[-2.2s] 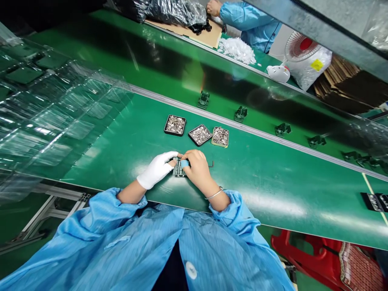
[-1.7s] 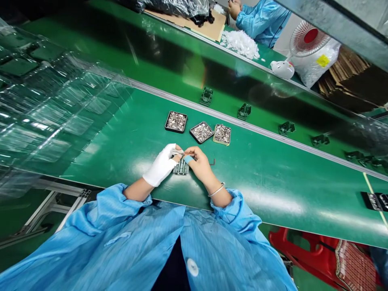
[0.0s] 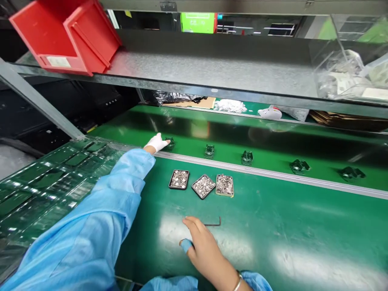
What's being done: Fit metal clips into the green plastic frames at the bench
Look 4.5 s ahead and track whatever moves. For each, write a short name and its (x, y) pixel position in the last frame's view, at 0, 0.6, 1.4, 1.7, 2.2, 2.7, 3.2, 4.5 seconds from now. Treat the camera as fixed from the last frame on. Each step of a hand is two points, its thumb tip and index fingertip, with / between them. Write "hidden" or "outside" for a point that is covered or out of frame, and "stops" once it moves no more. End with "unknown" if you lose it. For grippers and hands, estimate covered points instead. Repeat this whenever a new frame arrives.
green plastic frame: hidden hidden (38, 159) (155, 206) (174, 231) (179, 229) (178, 230) (176, 229)
left hand: (169, 142)/(161, 135) (60, 183)/(49, 187) (43, 164)/(41, 160) (149, 222)/(151, 222) (165, 193)/(165, 197) (176, 179)/(176, 180) (178, 207)/(172, 209) (182, 234)/(183, 216)
right hand: (188, 242)/(180, 221) (188, 239)/(180, 229) (189, 230)/(183, 229) (177, 225)/(180, 203) (192, 229)/(171, 223) (189, 223)/(179, 211) (190, 220)/(183, 212) (189, 225)/(183, 226)

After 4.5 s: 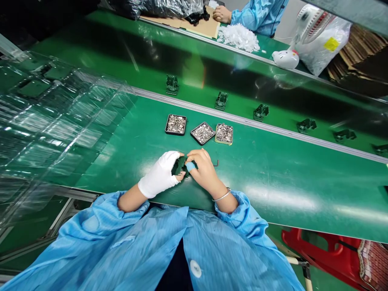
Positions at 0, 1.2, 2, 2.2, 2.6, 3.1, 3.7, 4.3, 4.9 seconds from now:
green plastic frame: (179, 166) (186, 164) (183, 166) (183, 166) (183, 166) (183, 166) (182, 162) (184, 165) (185, 172)
left hand: (185, 171)/(184, 157) (187, 166)/(186, 153) (173, 159)/(173, 149) (172, 158)/(173, 149) (170, 154)/(172, 148) (187, 155)/(186, 159) (185, 168)/(183, 153) (185, 170)/(185, 156) (184, 162)/(183, 162)
right hand: (191, 164)/(186, 164) (201, 147)/(196, 145) (206, 133)/(204, 133) (206, 134)/(203, 133) (208, 133)/(204, 132) (185, 160)/(190, 158) (193, 160)/(191, 163) (195, 160)/(190, 161) (194, 163)/(186, 162)

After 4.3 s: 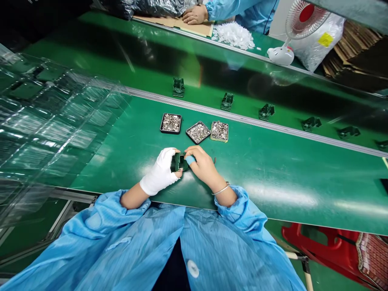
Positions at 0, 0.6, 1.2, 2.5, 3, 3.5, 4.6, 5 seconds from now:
green plastic frame: (178, 162) (179, 170) (180, 160) (179, 164) (179, 164) (177, 159) (187, 165) (186, 166)
black L-shaped hex key: hidden hidden hidden (192, 165) (190, 168) (211, 154) stops
left hand: (181, 168)/(179, 154) (178, 160)/(178, 160) (178, 155)/(180, 146) (175, 172)/(175, 156) (175, 173)/(175, 156) (176, 178)/(171, 153) (179, 153)/(181, 148) (183, 155)/(179, 159)
right hand: (189, 158)/(185, 158) (189, 161)/(182, 160) (193, 158)/(187, 156) (196, 167)/(189, 168) (198, 171)/(189, 170) (185, 164)/(184, 163) (218, 133)/(215, 128) (192, 157)/(184, 156)

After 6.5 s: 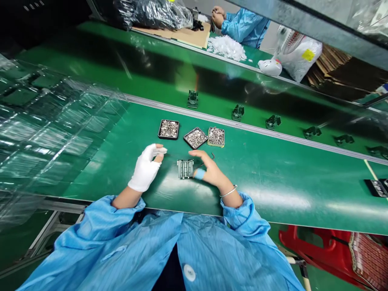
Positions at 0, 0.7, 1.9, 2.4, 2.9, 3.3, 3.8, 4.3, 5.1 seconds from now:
green plastic frame: (185, 169) (150, 93) (164, 92) stops
green plastic frame: hidden hidden hidden hidden (114, 109) (170, 174) (174, 167) (178, 168) (181, 162)
left hand: (163, 155)/(162, 149) (153, 101)/(146, 90) (45, 72)/(35, 65) unknown
right hand: (189, 172)/(188, 156) (184, 175)/(181, 158) (188, 171)/(183, 162) (187, 170)/(184, 162) (180, 169)/(178, 153) (175, 174)/(171, 163) (190, 169)/(178, 159) (179, 172)/(171, 160) (179, 176)/(183, 176)

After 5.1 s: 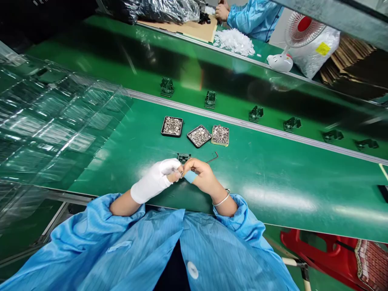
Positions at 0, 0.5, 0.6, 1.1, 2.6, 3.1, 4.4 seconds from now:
green plastic frame: (184, 160) (183, 164) (184, 164) (180, 169) stops
left hand: (183, 172)/(178, 177) (182, 171)/(179, 152) (183, 167)/(183, 152) (183, 171)/(186, 159) (182, 170)/(180, 154) (169, 161)/(168, 150) (184, 173)/(183, 155)
right hand: (181, 174)/(185, 174) (196, 160)/(196, 161) (196, 159)/(196, 160) (190, 165)/(186, 167) (204, 140)/(199, 139) (205, 135)/(200, 133) (194, 163)/(189, 165)

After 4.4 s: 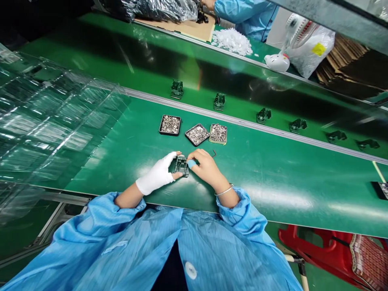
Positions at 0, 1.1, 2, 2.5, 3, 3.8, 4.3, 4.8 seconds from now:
black L-shaped hex key: (213, 155) (213, 155) (200, 160) (192, 165) (192, 166) (207, 161) stops
left hand: (182, 171)/(181, 153) (176, 164)/(176, 167) (176, 170)/(178, 153) (177, 172)/(179, 154) (178, 172)/(179, 155) (180, 176)/(182, 154) unknown
right hand: (192, 161)/(187, 162) (187, 168)/(180, 167) (205, 163)/(198, 164) (197, 164)/(191, 163) (198, 167)/(192, 166) (221, 143)/(216, 139) (226, 140)/(221, 139) (228, 135)/(226, 136)

